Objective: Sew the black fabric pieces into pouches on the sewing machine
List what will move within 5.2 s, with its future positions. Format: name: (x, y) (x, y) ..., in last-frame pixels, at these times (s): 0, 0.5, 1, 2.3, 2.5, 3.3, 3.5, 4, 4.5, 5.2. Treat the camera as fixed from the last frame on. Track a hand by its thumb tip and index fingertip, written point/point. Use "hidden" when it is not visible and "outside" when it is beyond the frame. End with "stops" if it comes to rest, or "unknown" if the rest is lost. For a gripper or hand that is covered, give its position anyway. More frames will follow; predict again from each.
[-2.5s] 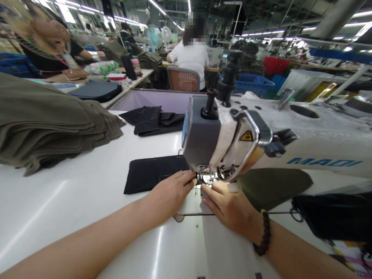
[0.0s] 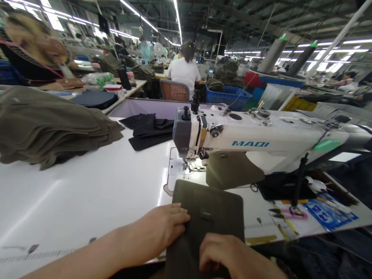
black and olive fabric piece: (206, 225) (157, 201) (160, 199) (161, 200) (161, 200) (162, 204) (163, 205) (163, 207) (161, 205) (159, 203)
left hand: (180, 231)/(186, 238) (128, 224)/(142, 223) (123, 215)/(136, 210) (124, 207)/(136, 194) (125, 206)/(136, 193) (128, 207)/(138, 197) (128, 209)/(138, 197) (128, 210)/(137, 199) (131, 201)/(135, 203) (163, 210)/(164, 195)
right hand: outside/(200, 276) (191, 210)/(186, 211) (196, 206)/(194, 193) (194, 204)/(191, 199) (194, 204)/(191, 199) (191, 206)/(192, 201) (191, 207)/(193, 202) (193, 210)/(195, 203) (189, 201)/(191, 202) (164, 225)/(165, 203)

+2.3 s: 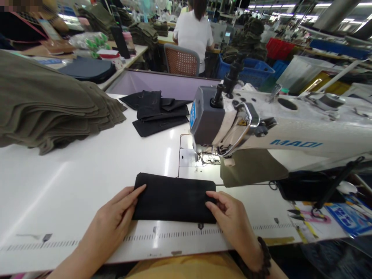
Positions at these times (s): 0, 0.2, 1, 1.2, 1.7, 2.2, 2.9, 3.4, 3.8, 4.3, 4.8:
black and olive fabric piece: (174, 198) (175, 198) (179, 203) (179, 203) (180, 203) (179, 203) (173, 200) (174, 201) (176, 188) (190, 163) (188, 159)
left hand: (135, 202)/(146, 186) (135, 201)/(145, 186) (139, 202)/(148, 189) (139, 203)/(149, 189) (139, 204)/(148, 191) (141, 195)/(145, 195) (175, 204)/(175, 188) (157, 207)/(158, 181) (173, 191)/(174, 172) (194, 171)/(195, 158) (192, 165)/(192, 155)
right hand: (209, 202)/(204, 194) (209, 201)/(204, 194) (206, 204)/(205, 196) (206, 205)/(206, 196) (207, 205)/(207, 196) (205, 200)/(205, 197) (177, 221)/(178, 198) (184, 220)/(178, 197) (187, 211)/(185, 194) (203, 180)/(199, 173) (202, 177)/(198, 167)

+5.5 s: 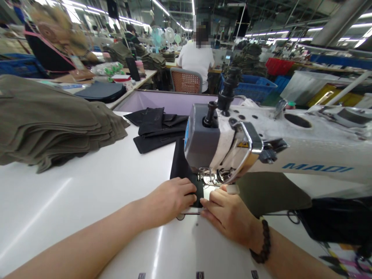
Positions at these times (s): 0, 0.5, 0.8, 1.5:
black and olive fabric piece: (186, 175) (182, 158) (181, 155) (178, 156)
left hand: (195, 199)/(193, 200) (195, 188)/(195, 188) (195, 185)/(196, 182) (194, 190)/(192, 187)
right hand: (202, 207)/(201, 204) (203, 197)/(200, 189) stops

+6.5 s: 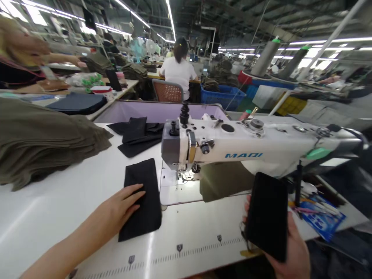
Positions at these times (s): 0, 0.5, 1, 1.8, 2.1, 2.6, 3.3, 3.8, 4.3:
black and olive fabric piece: (141, 198) (154, 198) (164, 198) stops
black smartphone: (268, 215) (248, 208) (248, 207) (247, 211) stops
left hand: (139, 204)/(146, 193) (150, 204)/(159, 194) (178, 233)/(188, 216) outside/(255, 278) outside/(256, 275) outside outside outside/(255, 272) (238, 264)/(258, 259)
right hand: (285, 207)/(261, 198) (266, 201)/(241, 192) (270, 201)/(240, 192) (267, 201)/(236, 194) (268, 202)/(236, 195) (268, 202)/(238, 195) (267, 201)/(239, 195) (267, 201)/(236, 194) (269, 202)/(235, 197)

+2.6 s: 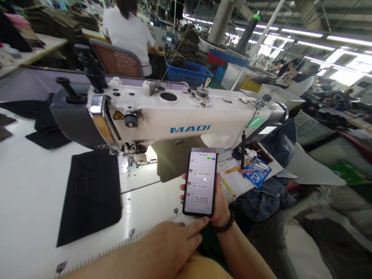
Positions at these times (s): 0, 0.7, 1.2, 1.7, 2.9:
left hand: (176, 255)/(203, 239) (174, 254)/(205, 237) (174, 251)/(203, 232) (185, 233)/(204, 222) (193, 211)/(192, 215)
right hand: (217, 172)/(191, 171) (216, 172)/(192, 172) (216, 172)/(190, 171) (217, 173)/(189, 174) (212, 173)/(186, 179)

